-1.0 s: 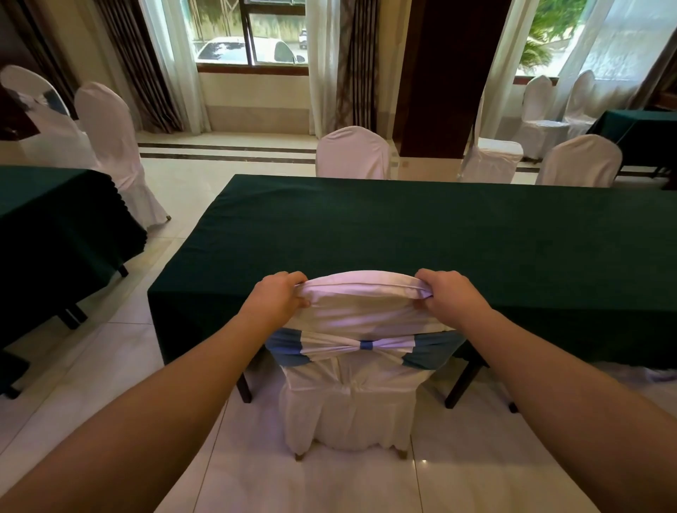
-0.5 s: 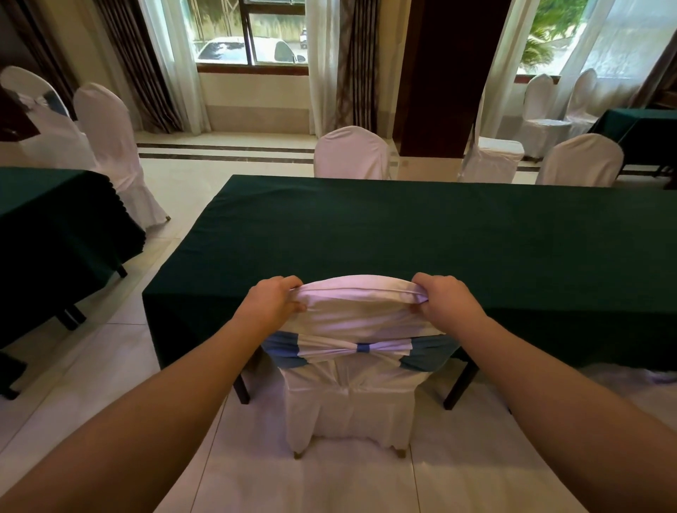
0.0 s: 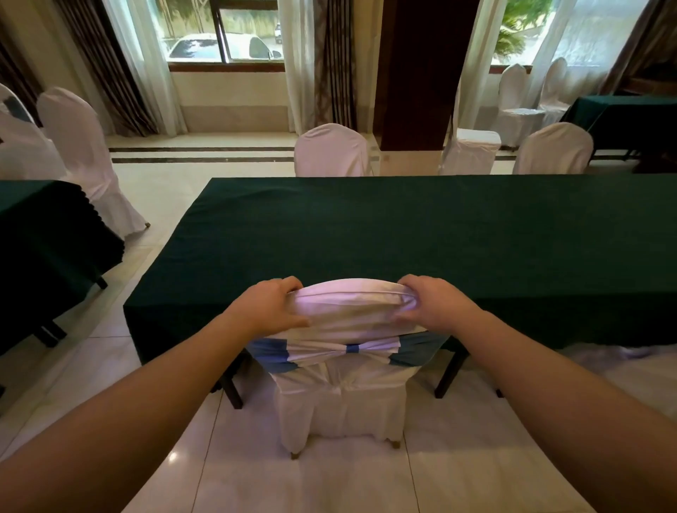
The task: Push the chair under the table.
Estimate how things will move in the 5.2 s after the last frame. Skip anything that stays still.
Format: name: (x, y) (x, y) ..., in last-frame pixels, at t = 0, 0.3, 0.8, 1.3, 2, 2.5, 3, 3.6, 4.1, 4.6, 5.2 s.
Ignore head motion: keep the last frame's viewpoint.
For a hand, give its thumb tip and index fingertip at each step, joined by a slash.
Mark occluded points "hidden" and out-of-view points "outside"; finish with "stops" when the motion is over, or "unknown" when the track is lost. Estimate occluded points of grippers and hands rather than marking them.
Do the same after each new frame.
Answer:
white covered chair with blue sash: (347, 358) (349, 390) stops
white covered chair with blue sash: (633, 370) (633, 370) (633, 370) (633, 370) (633, 370) (633, 370) outside outside outside outside outside
left hand: (310, 318)/(301, 293) (397, 292)/(379, 247) outside/(667, 244) outside outside outside outside outside outside outside outside
right hand: (390, 315)/(395, 292) (444, 293)/(461, 255) outside outside outside outside outside outside outside outside outside

